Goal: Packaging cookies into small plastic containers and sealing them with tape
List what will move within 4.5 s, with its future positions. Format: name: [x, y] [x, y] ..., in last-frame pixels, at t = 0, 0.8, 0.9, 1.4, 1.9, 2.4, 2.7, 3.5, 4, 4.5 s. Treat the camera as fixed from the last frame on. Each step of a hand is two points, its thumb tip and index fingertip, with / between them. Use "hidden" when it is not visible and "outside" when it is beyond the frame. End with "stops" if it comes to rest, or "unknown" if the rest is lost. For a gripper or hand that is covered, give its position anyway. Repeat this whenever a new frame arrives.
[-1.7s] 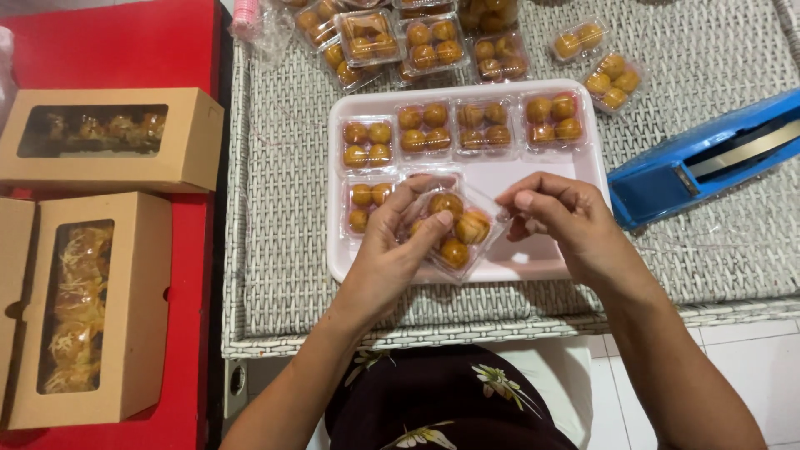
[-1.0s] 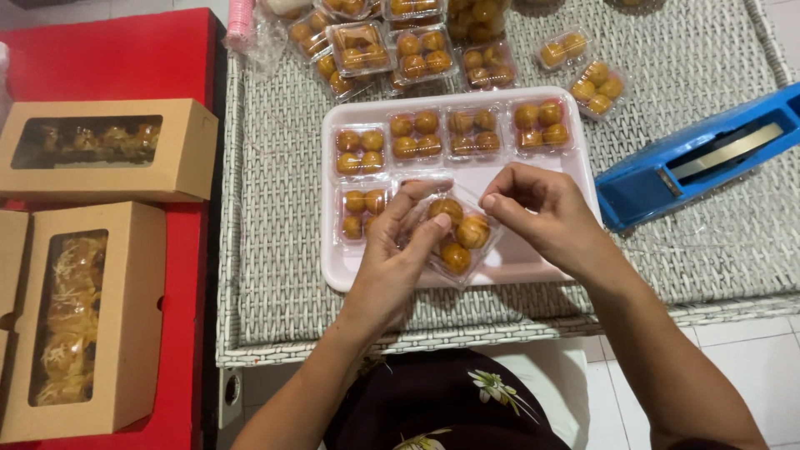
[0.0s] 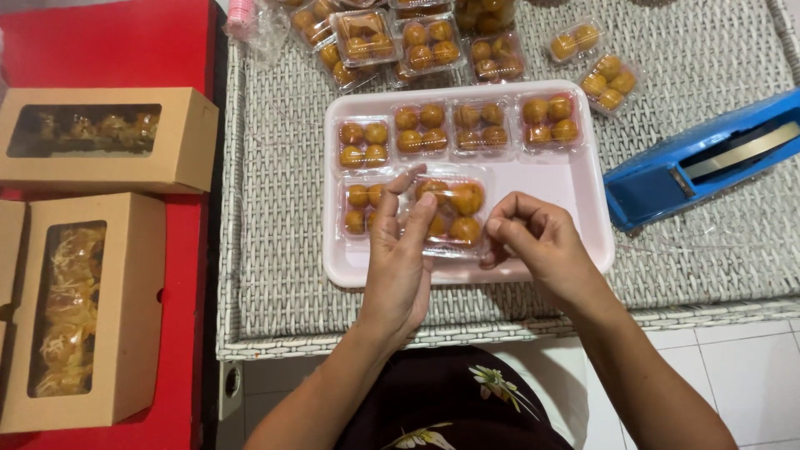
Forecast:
clear plastic container of four cookies: [449, 211] [448, 204] [450, 205] [492, 245] [552, 262] [541, 270] [519, 271] [512, 277] [519, 331] [520, 339]
strip of clear tape: hidden hidden hidden hidden [600, 244] [580, 253] [574, 254] [563, 262] [557, 254] [560, 248]
left hand: [427, 199]/[420, 167] [398, 195]/[416, 166] [411, 194]/[424, 164] [483, 226]/[479, 193] [549, 240]/[544, 219] [537, 242]/[535, 218] [518, 240]/[510, 222] [524, 261]/[517, 234] [541, 319]/[551, 297] [545, 339]/[556, 316]
right hand: [485, 222]/[484, 231] [488, 233]/[485, 243] [489, 234]/[485, 246] [608, 264]/[601, 249] [634, 223]/[626, 197] [590, 258]/[592, 247] [591, 268]/[578, 253] [568, 257]/[574, 253] [560, 226]/[578, 232] [600, 193]/[602, 207]

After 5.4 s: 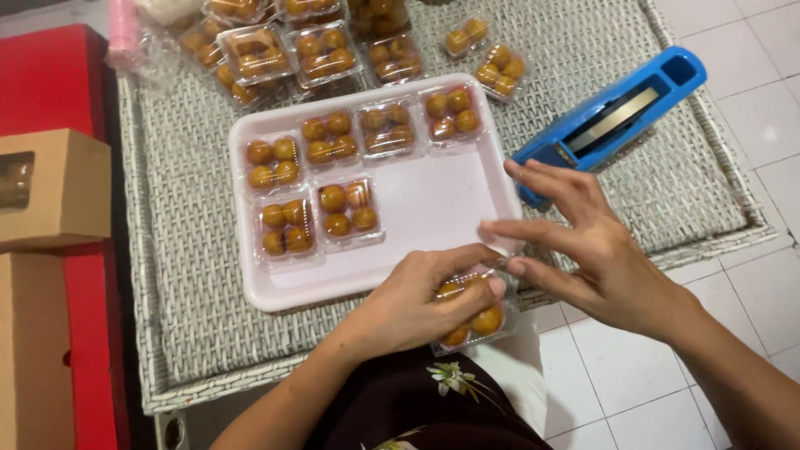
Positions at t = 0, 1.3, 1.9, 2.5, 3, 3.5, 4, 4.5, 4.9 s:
clear plastic container of four cookies: [468, 309] [536, 215] [540, 216] [537, 216] [504, 240] [508, 243] [501, 240] [497, 252] [494, 255]
left hand: [499, 282]/[510, 277] [553, 171]/[565, 187] [554, 170]/[559, 187] [548, 169]/[552, 180] [530, 204]/[528, 212] [527, 224]/[534, 224] [521, 221]/[529, 220] [527, 235]/[527, 234] [497, 212]/[516, 207]
right hand: [516, 266]/[493, 224] [586, 160]/[589, 160] [587, 156]/[586, 162] [614, 156]/[608, 149] [599, 213]/[583, 202] [538, 203]/[535, 207] [535, 211]/[537, 207] [540, 224]/[538, 229] [579, 217]/[565, 203]

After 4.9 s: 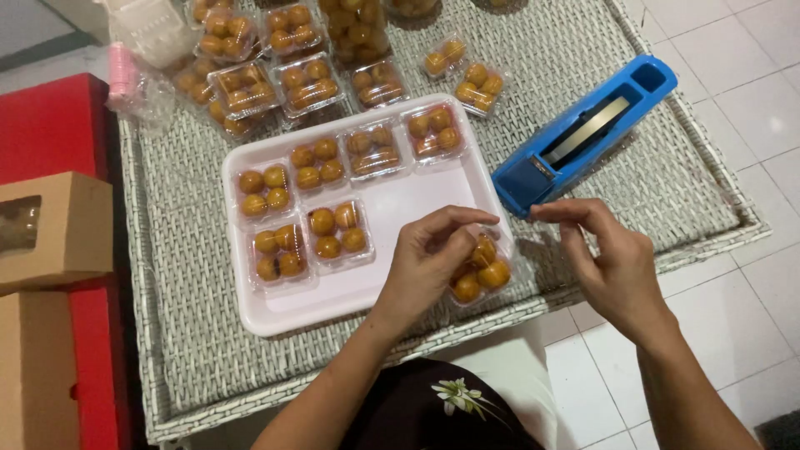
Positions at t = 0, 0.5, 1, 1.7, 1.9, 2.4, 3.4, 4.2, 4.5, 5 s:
clear plastic container of four cookies: [475, 269] [475, 267] [500, 264] [526, 232] [526, 233] [528, 228] [471, 219] [469, 205] stops
left hand: [476, 227]/[494, 221] [473, 222]/[482, 223] [497, 219]/[504, 220] [529, 201]/[534, 193] [531, 201]/[539, 194] [539, 193]/[546, 188] [502, 216]/[493, 200] [497, 208]/[494, 181] [490, 203]/[490, 187] [495, 204]/[490, 194]
right hand: [559, 227]/[545, 214] [561, 237]/[563, 227] [563, 169]/[540, 150] [561, 164]/[547, 153] [570, 163]/[558, 158] [560, 160]/[571, 165] [527, 166]/[555, 187] [506, 184]/[531, 198] [512, 184]/[533, 200] [503, 188]/[529, 203]

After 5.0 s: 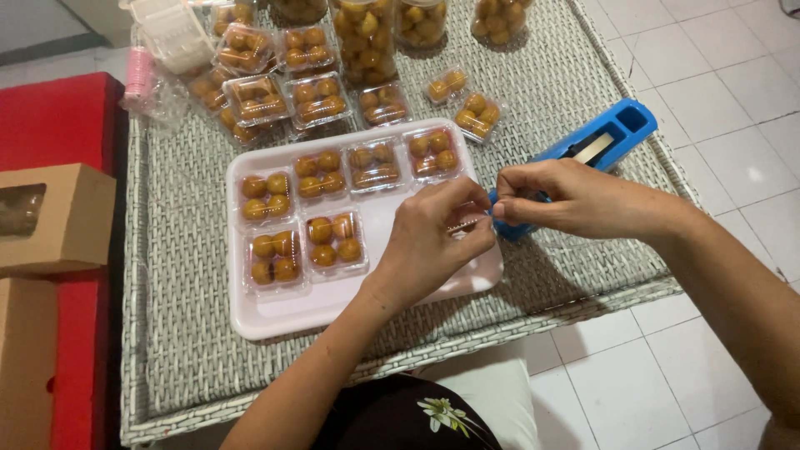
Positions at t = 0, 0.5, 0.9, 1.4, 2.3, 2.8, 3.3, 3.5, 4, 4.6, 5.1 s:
clear plastic container of four cookies: [458, 224] [452, 220] [455, 221] [454, 220] [460, 217] [462, 215] [460, 213] [462, 213] [464, 207] [470, 206] [471, 204]
small piece of clear tape: [490, 211] [494, 209] [491, 209] [490, 202] [501, 194] [502, 193] [500, 193] [501, 191] [506, 185] [506, 190] [503, 183]
left hand: [485, 225]/[481, 216] [478, 222]/[482, 216] [486, 224]/[484, 218] [488, 215]/[489, 203] [488, 205]/[488, 200] [491, 203]/[490, 199] [492, 202]/[492, 198] [493, 203]/[494, 201] [493, 201]/[493, 192] stops
right hand: [494, 211]/[517, 227] [502, 209]/[524, 221] [497, 209]/[517, 223] [493, 201]/[513, 218] [515, 192]/[512, 199] [514, 187]/[526, 200] [509, 190]/[515, 196] [511, 187]/[517, 200] [521, 180]/[510, 174] [524, 180]/[518, 182] [521, 184]/[518, 167]

